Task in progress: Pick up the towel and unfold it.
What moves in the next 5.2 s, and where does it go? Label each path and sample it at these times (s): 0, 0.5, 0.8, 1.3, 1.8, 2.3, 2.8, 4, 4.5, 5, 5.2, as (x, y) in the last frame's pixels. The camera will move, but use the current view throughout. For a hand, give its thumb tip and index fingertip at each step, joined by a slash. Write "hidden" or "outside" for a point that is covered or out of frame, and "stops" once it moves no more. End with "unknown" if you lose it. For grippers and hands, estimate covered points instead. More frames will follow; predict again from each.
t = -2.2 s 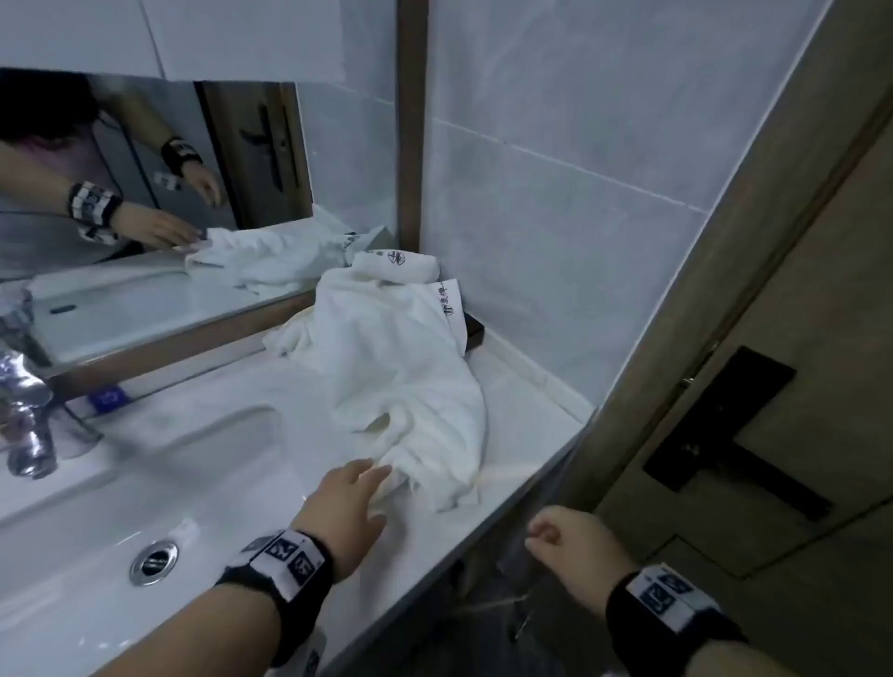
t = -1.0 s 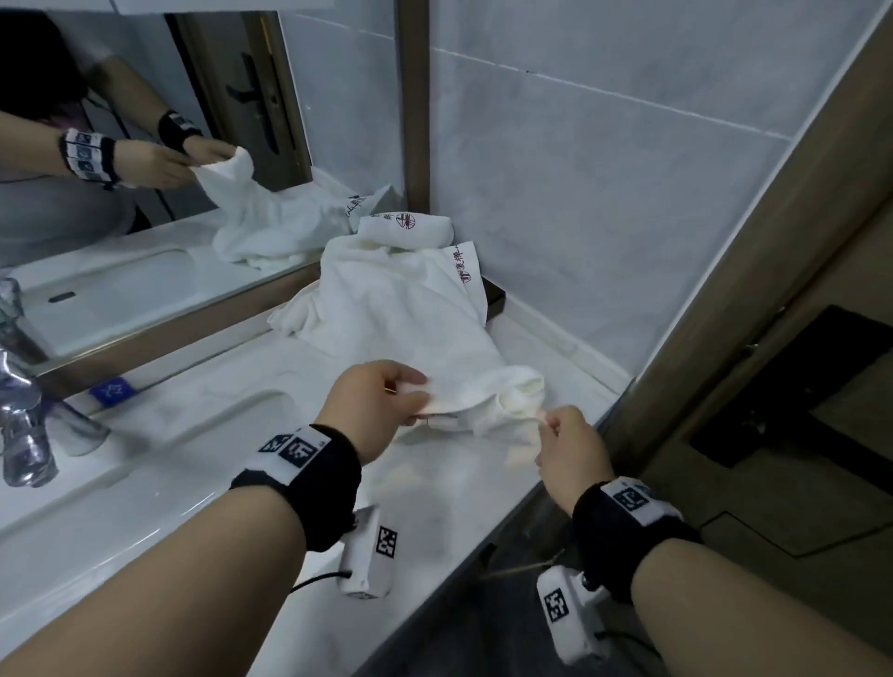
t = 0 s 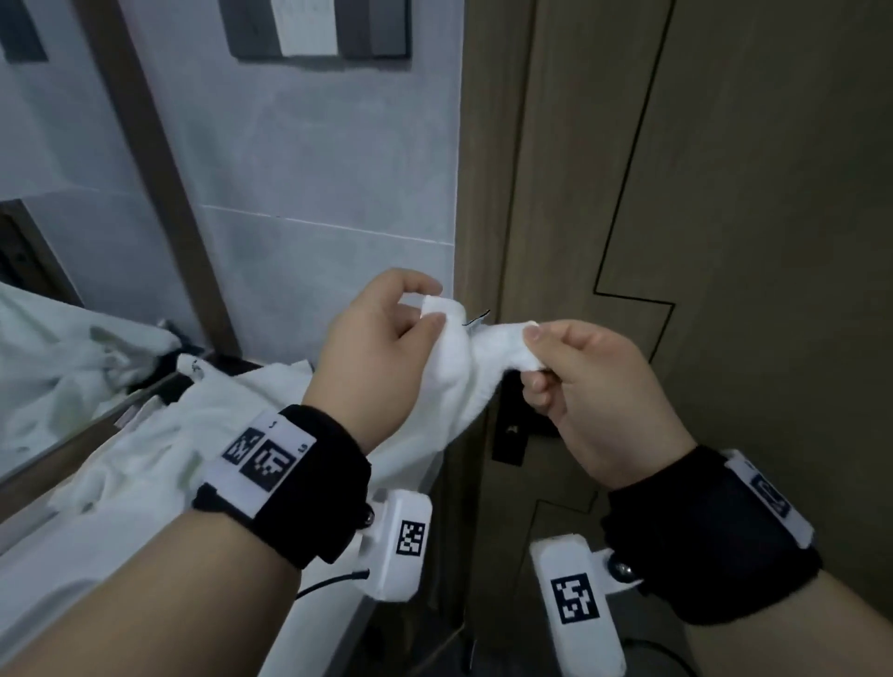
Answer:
white hand towel: (398, 440) (676, 547) (837, 626) outside (683, 535) (596, 519) (620, 531) (512, 496) (461, 485) (397, 482) (394, 480)
left hand: (437, 313)/(446, 300) (668, 325)/(709, 308) outside (856, 425)/outside (721, 403)/(767, 412) (553, 384)/(612, 391) (554, 405)/(592, 413) (460, 369)/(466, 378) (397, 370)/(393, 372) (326, 377)/(308, 379) (300, 378)/(289, 378)
right hand: (528, 328)/(514, 347) (842, 306)/(822, 296) outside outside (745, 479)/(703, 494) (726, 407)/(703, 393) (721, 407)/(683, 344) (608, 381)/(606, 401) (538, 363)/(554, 371) (467, 354)/(462, 348) (452, 346)/(450, 346)

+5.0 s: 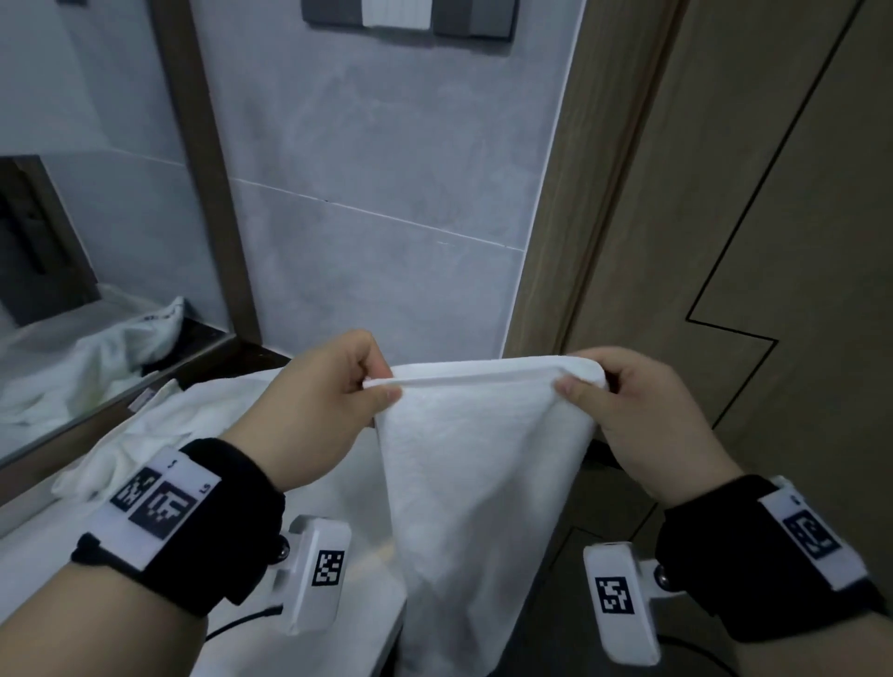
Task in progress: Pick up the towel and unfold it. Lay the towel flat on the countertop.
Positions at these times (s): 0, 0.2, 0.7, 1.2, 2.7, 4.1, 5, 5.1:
white hand towel: (474, 516) (470, 513) (491, 517) (519, 583) (336, 660) (316, 629) stops
left hand: (395, 388)/(382, 390) (369, 388)/(363, 389) (333, 436)/(348, 401) (339, 548)/(340, 543) (177, 650)/(205, 634) (186, 613)/(188, 592) (193, 608)/(183, 626) (199, 593)/(184, 617)
right hand: (558, 377)/(554, 369) (540, 366)/(540, 367) (525, 367)/(520, 371) (512, 427)/(510, 424) (344, 514)/(347, 516) (317, 491)/(304, 501) (306, 502)/(331, 505) (308, 503)/(322, 503)

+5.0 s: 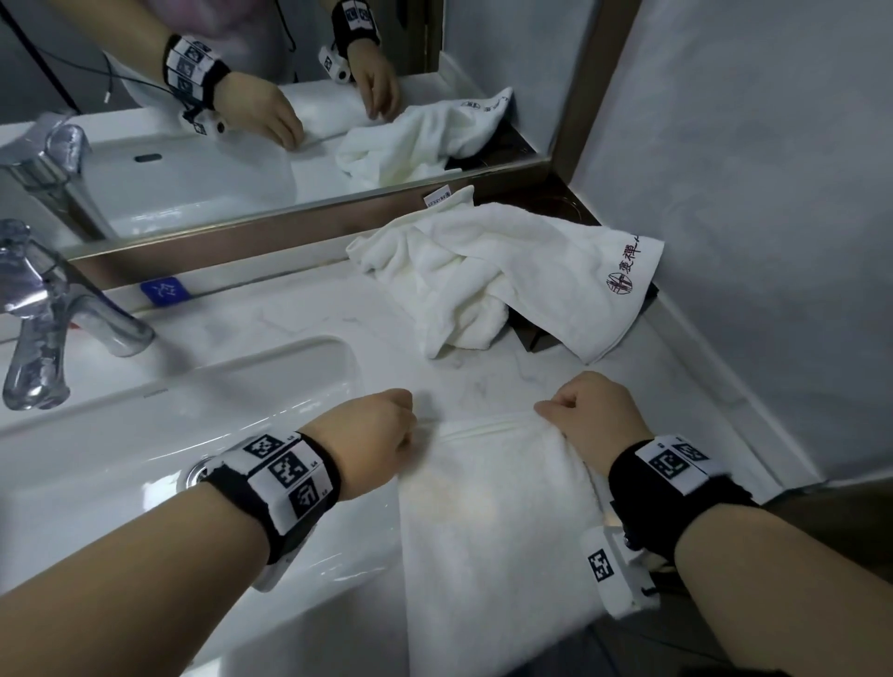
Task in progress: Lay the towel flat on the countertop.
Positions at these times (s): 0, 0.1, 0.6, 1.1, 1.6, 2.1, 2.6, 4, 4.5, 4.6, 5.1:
white hand towel: (495, 544) (495, 543) (503, 551) (520, 554) (526, 561) (531, 544) (528, 529) (528, 540) (523, 538) (523, 537) (528, 543)
left hand: (404, 437)/(392, 452) (414, 428)/(395, 442) (427, 456)/(408, 447) (438, 484)/(420, 473) (438, 478)/(426, 468) (421, 464)/(426, 449) (405, 440)/(422, 440) (406, 449)/(427, 456) (417, 451)/(427, 435) (421, 451)/(423, 433) (424, 466)/(427, 447)
right hand: (540, 405)/(567, 429) (542, 407)/(557, 419) (549, 419)/(546, 407) (554, 423)/(554, 418) (565, 440)/(562, 435) (559, 413)/(561, 409) (560, 391)/(556, 388) (542, 412)/(573, 420) (542, 411)/(543, 399) (543, 413)/(546, 403) (551, 423)/(553, 413)

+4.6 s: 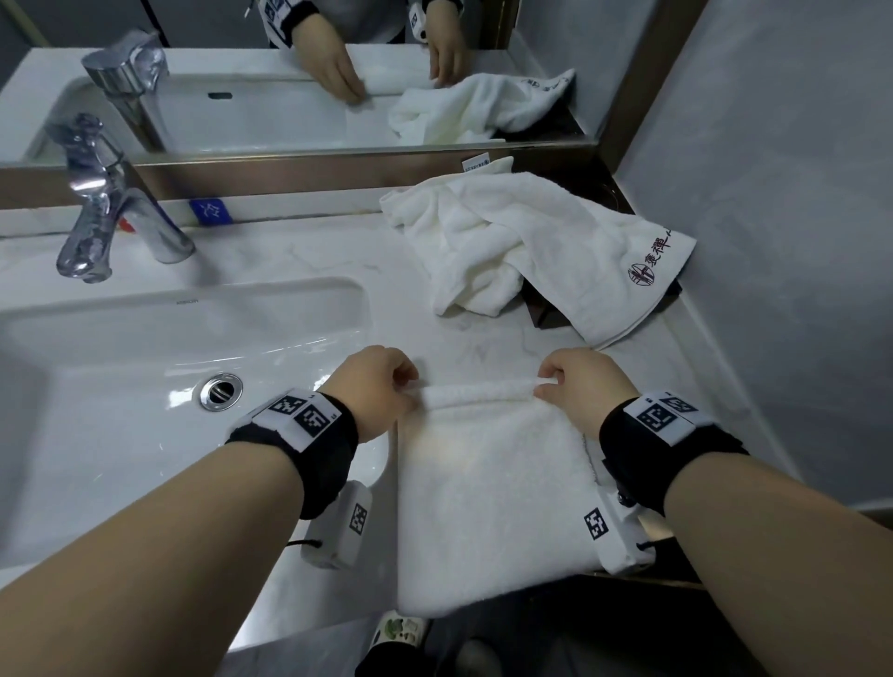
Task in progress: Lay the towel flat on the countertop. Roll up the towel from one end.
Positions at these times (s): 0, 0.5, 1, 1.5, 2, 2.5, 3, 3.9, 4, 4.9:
white hand towel: (493, 496) (495, 501) (493, 496) (492, 500) (492, 503) (491, 507) (493, 506) (496, 509) (495, 508) (503, 513)
left hand: (411, 396)/(417, 380) (411, 410)/(417, 392) (396, 398)/(414, 389) (393, 408)/(411, 402) (436, 404)/(393, 419) (440, 416)/(441, 399) (431, 422)/(440, 403) (404, 422)/(427, 434) (395, 429)/(425, 439) (477, 427)/(472, 406)
right hand: (536, 386)/(542, 378) (542, 395)/(546, 387) (560, 385)/(550, 384) (565, 398)/(561, 403) (533, 391)/(570, 415) (527, 401)/(529, 380) (542, 423)/(543, 405) (565, 418)/(562, 429) (565, 421)/(564, 434) (549, 446)/(542, 407)

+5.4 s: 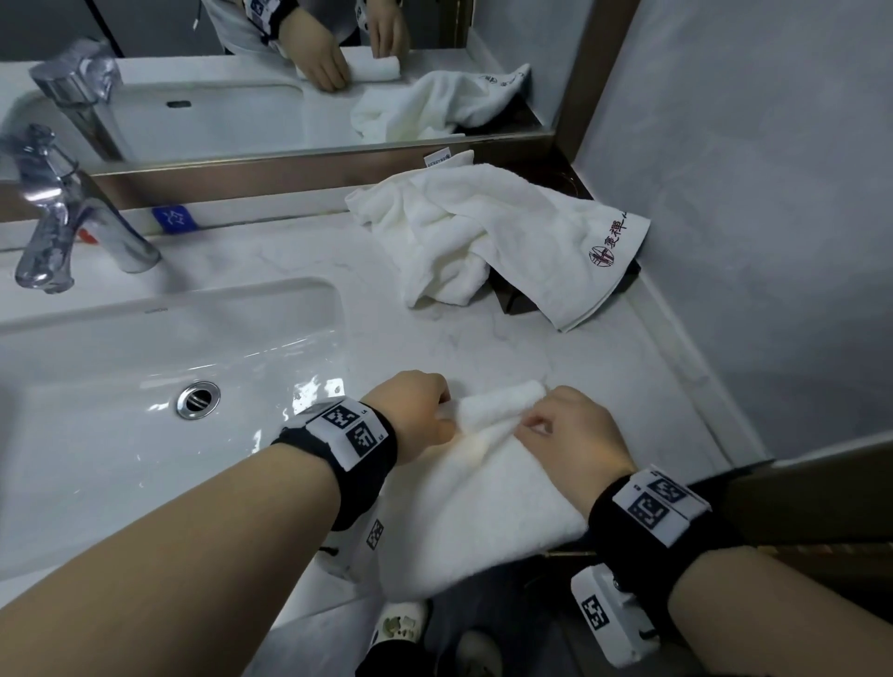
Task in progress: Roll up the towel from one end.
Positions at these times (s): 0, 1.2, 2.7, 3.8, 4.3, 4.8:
white hand towel: (477, 491) (445, 484) (472, 479) (468, 484) (468, 487) (465, 477)
left hand: (448, 420)/(444, 405) (435, 409)/(423, 402) (437, 407)/(440, 390) (386, 431)/(386, 406) (383, 446)/(371, 418) (370, 416)/(374, 395)
right hand: (517, 428)/(523, 434) (479, 491)/(413, 443) (489, 391)/(488, 373) (507, 405)/(494, 393) (530, 408)/(498, 400) (543, 400)/(506, 391)

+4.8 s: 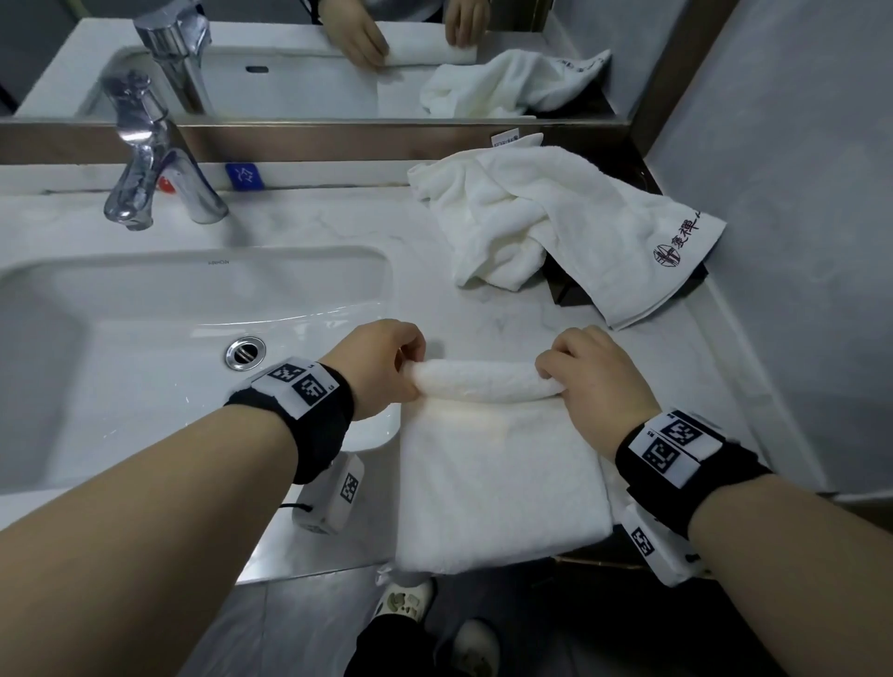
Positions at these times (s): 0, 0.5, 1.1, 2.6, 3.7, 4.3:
left hand: (410, 387)/(417, 367) (411, 395)/(418, 371) (441, 381)/(432, 373) (427, 392)/(428, 360) (424, 382)/(420, 370) (428, 393)/(433, 385)
right hand: (587, 395)/(549, 381) (546, 403)/(565, 411) (547, 406)/(539, 384) (573, 396)/(566, 386) (552, 394)/(551, 367) (555, 413)/(553, 389)

